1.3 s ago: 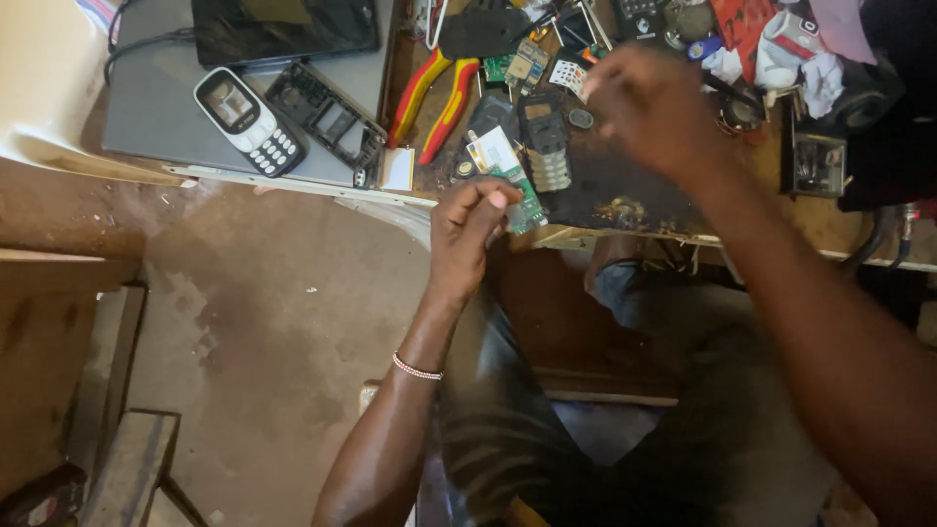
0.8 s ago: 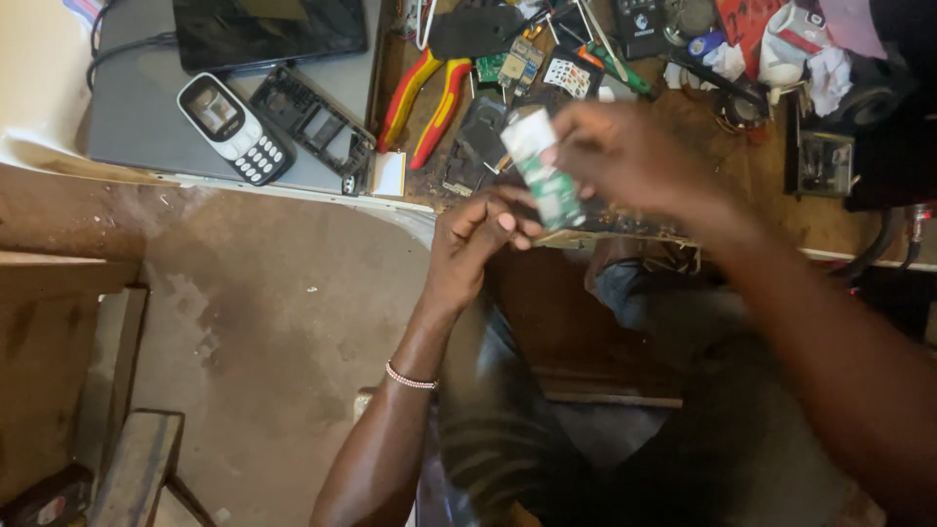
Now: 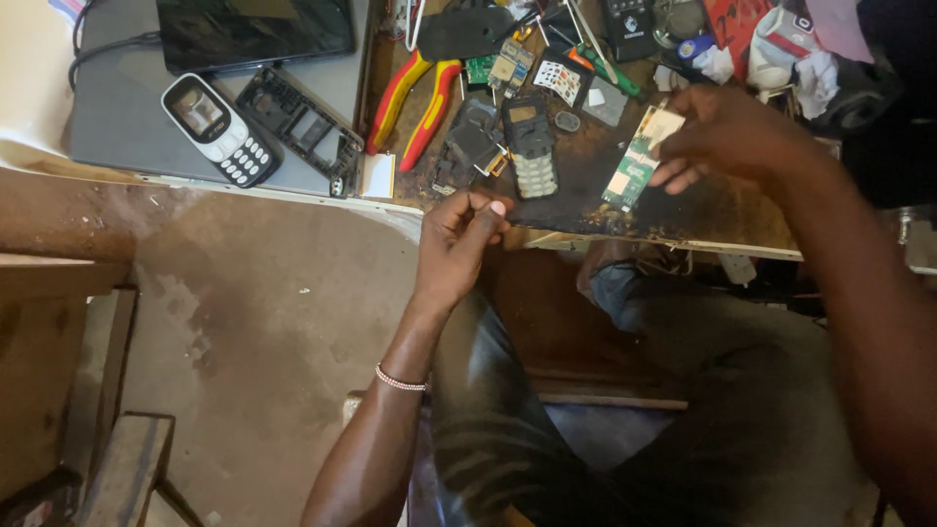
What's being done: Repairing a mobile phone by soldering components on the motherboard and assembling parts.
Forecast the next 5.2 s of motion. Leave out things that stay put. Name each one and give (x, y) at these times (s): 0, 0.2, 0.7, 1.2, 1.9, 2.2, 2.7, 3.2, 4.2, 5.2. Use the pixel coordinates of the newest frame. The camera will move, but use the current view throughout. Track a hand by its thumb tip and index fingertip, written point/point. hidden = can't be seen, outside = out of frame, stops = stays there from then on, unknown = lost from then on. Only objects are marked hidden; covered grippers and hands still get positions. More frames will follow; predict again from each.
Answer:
green phone circuit board: (643, 158) (649, 162) (640, 178) stops
right hand: (658, 148)/(668, 113) (664, 158)/(669, 148) (676, 157)/(673, 141) (660, 168)/(648, 132) (639, 153)/(647, 143) (636, 139)/(639, 143) (672, 102)/(667, 87) (647, 134)/(646, 145) (644, 143)/(636, 135) (653, 196)/(642, 161)

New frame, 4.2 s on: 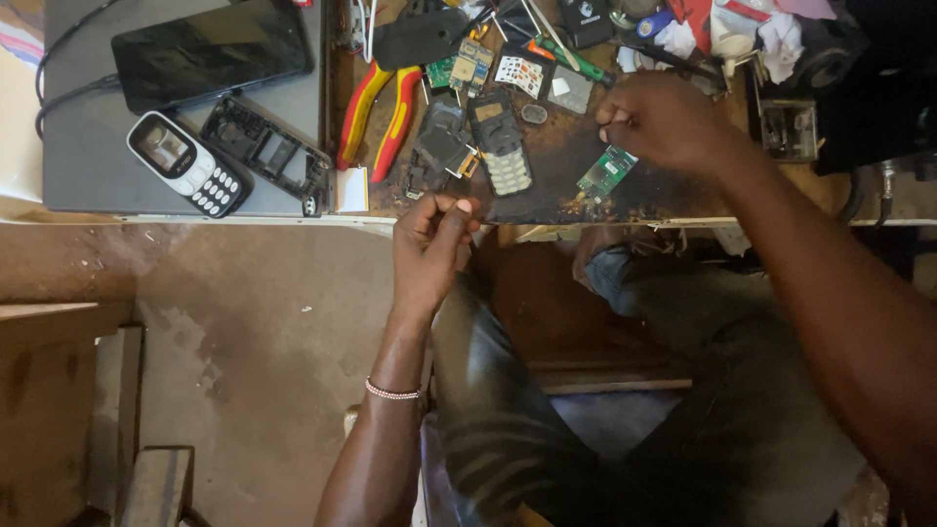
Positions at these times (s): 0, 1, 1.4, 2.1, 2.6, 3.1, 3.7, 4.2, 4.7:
left hand: (463, 203)/(470, 217) (462, 203)/(472, 216) (463, 203)/(471, 216) (462, 202)/(471, 215) (462, 204)/(466, 221) (466, 208)/(471, 223) (467, 207)/(470, 225) (468, 206)/(474, 222) (443, 200)/(454, 195)
right hand: (612, 129)/(604, 122) (628, 182)/(613, 147) (624, 181)/(610, 146) (606, 105)/(606, 75) (586, 93)/(580, 97) (581, 91)/(568, 72) (575, 92)/(572, 73) (583, 38)/(588, 51) (651, 38)/(655, 55)

